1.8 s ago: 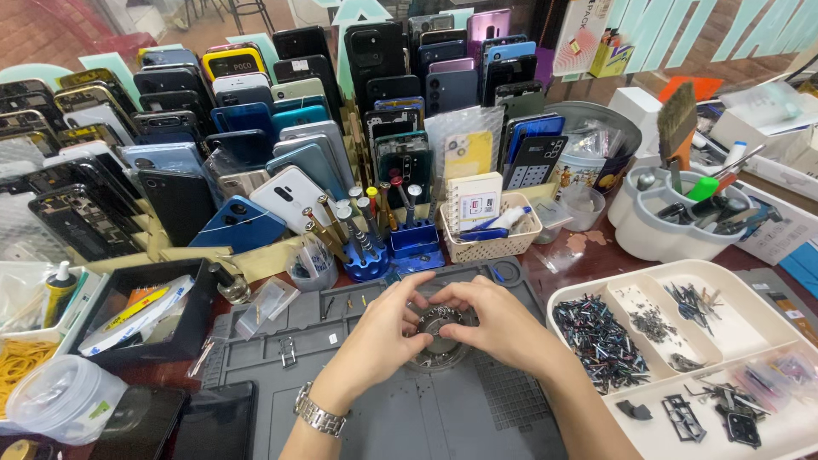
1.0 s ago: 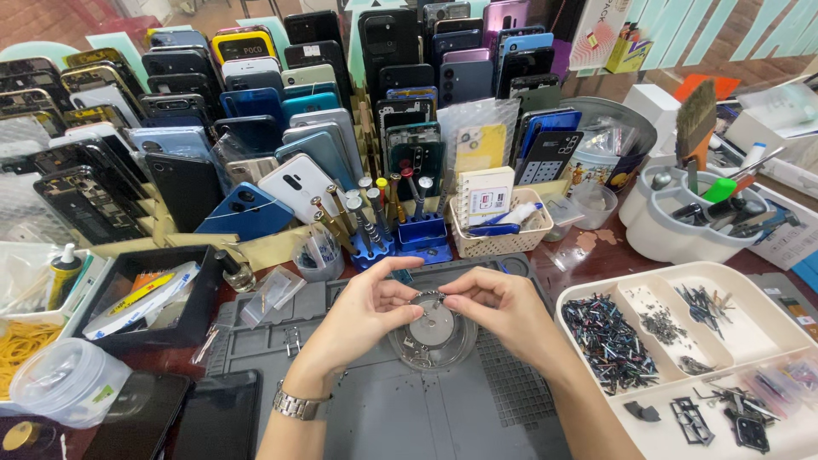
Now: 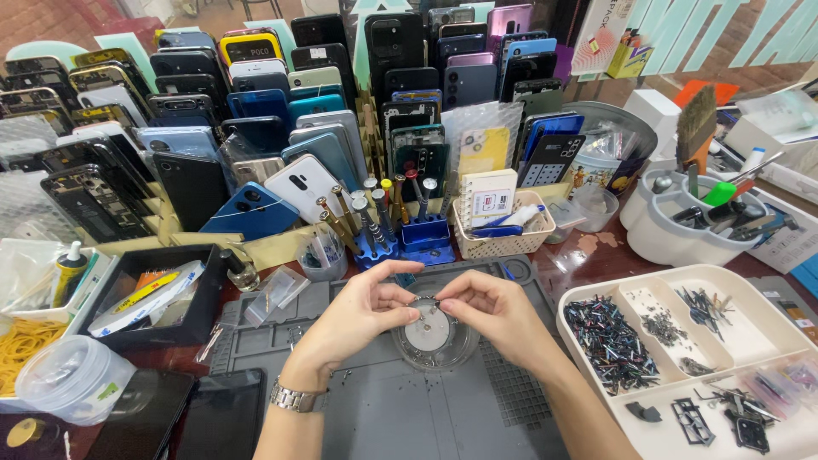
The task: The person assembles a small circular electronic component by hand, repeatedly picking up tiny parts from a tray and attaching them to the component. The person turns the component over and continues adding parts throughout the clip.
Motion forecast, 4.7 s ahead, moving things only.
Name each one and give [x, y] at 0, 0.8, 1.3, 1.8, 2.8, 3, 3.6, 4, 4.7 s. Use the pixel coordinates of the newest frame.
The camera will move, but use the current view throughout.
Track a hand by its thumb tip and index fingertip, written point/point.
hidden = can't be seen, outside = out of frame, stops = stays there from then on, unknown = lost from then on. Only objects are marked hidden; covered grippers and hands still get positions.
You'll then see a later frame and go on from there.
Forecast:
small clump of tiny screws: [428, 302] [429, 306] [429, 302] [450, 293] [479, 294] [556, 287] [661, 322] [659, 320] hidden
left hand: [419, 318]/[424, 271] [416, 322]/[424, 273] [412, 315]/[421, 269] [422, 322]/[427, 286] [477, 301]/[477, 285] [557, 294]/[555, 282] [656, 322]/[657, 317] [652, 310]/[655, 305] [672, 313]/[665, 302]
right hand: [447, 305]/[441, 300] [447, 308]/[443, 306] [450, 300]/[448, 300] [461, 286]/[457, 283] [486, 295]/[483, 293] [565, 287]/[558, 284] [671, 322]/[668, 320] [677, 325]/[669, 314] [677, 322]/[672, 307]

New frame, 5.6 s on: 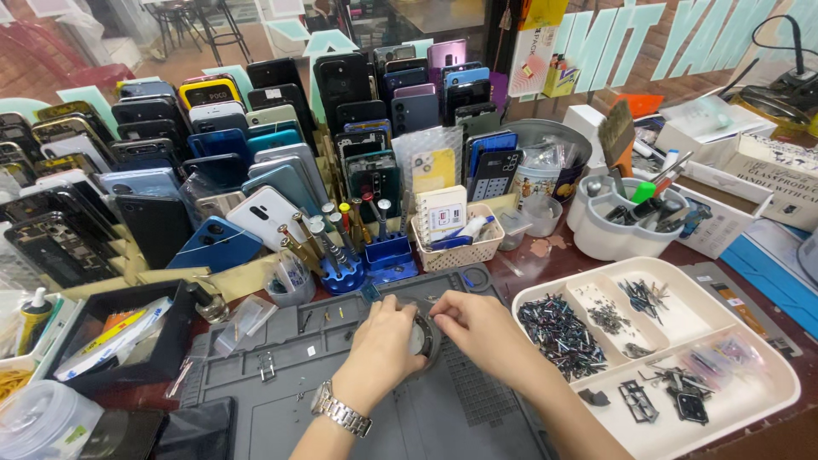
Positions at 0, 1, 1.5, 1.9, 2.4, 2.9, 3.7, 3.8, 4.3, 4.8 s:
round metal magnetic disc: [418, 337] [395, 310] [395, 312] [397, 314] [395, 317] [392, 318] stops
left hand: [419, 364]/[413, 315] [377, 292]/[404, 291] [380, 298]/[403, 292] [384, 300]/[404, 296] [385, 301]/[407, 299] [384, 300]/[402, 294] [379, 298]/[402, 296] [377, 297]/[399, 297] [373, 295]/[398, 296] [374, 295]/[398, 304]
right hand: [437, 320]/[437, 315] [423, 302]/[423, 291] [395, 320]/[403, 300] [397, 321]/[405, 306] [398, 324]/[402, 308] [393, 324]/[397, 309] [395, 325]/[395, 301] [396, 325]/[394, 300] [399, 327]/[395, 301] [400, 326]/[398, 310]

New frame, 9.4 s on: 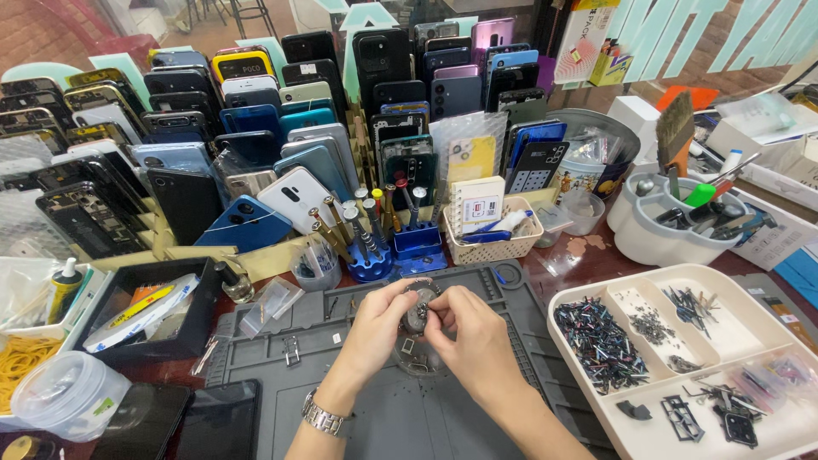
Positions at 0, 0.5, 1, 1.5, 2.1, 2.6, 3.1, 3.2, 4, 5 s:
left hand: [413, 292]/[434, 288] [413, 290]/[435, 291] [425, 299]/[442, 288] [435, 311]/[441, 293] [434, 315]/[441, 280] [437, 315]/[442, 284] [436, 315]/[443, 284] [437, 316]/[443, 285] [436, 313]/[443, 284] [432, 305]/[444, 284]
right hand: [428, 315]/[438, 309] [434, 313]/[442, 310] [460, 290]/[454, 291] [448, 302]/[445, 295] [438, 306]/[443, 298] [450, 295]/[450, 299] [451, 296]/[447, 297] [452, 294]/[450, 297] stops

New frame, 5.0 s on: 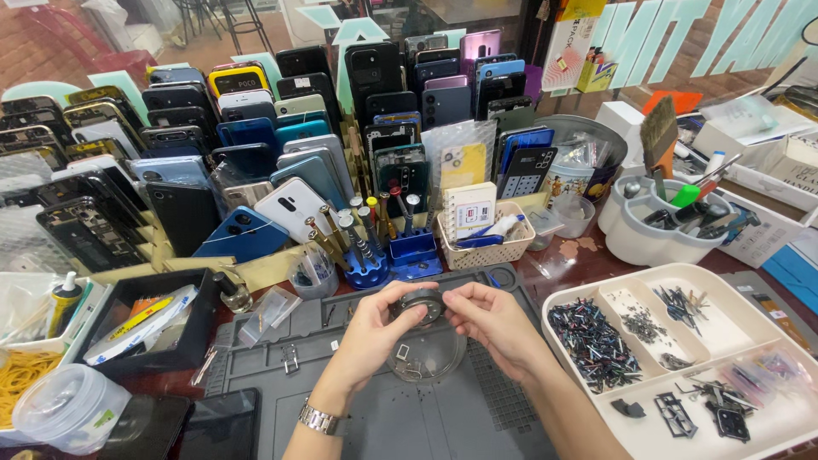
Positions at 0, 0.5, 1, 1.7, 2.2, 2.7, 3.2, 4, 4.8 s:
round metal magnetic disc: [421, 307] [421, 305] [411, 307] [407, 306] [407, 306] [406, 308] [406, 307] [404, 301] [433, 337]
left hand: [427, 309]/[438, 289] [423, 303]/[434, 282] [410, 291]/[425, 289] [399, 287]/[419, 290] [398, 285]/[417, 290] [397, 289]/[417, 291] [397, 288]/[421, 288] [392, 286]/[406, 285] [436, 328]/[428, 309]
right hand: [451, 297]/[446, 304] [452, 300]/[451, 309] [439, 305]/[439, 305] [445, 300]/[436, 302] [442, 305]/[436, 299] [445, 298]/[434, 299] [443, 300]/[434, 299] [434, 303]/[431, 300] [458, 302]/[455, 309]

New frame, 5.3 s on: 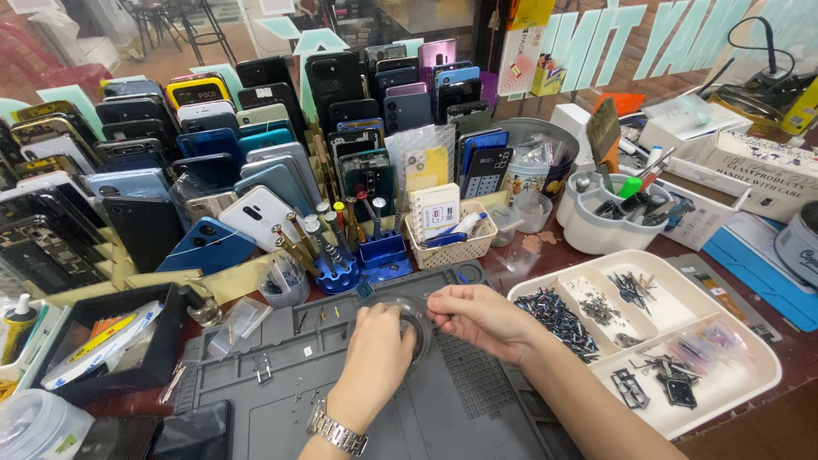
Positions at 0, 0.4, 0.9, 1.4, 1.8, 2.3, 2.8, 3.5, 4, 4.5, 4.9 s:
left hand: [410, 328]/[401, 315] [512, 287]/[517, 283] [592, 290]/[592, 286] [593, 302]/[598, 295] [590, 300]/[593, 292] [589, 299]/[594, 293] [590, 291]/[590, 285] [590, 293]/[590, 283] [595, 309]/[598, 295] [582, 304]/[580, 300] [590, 297]/[583, 272]
right hand: [434, 302]/[432, 308] [526, 281]/[520, 285] [603, 302]/[600, 304] [606, 302]/[603, 297] [608, 297]/[605, 295] [614, 295]/[600, 296] [622, 291]/[601, 291] [608, 340]/[601, 330] [605, 318]/[601, 307] [604, 316]/[602, 309] [600, 304]/[601, 296]

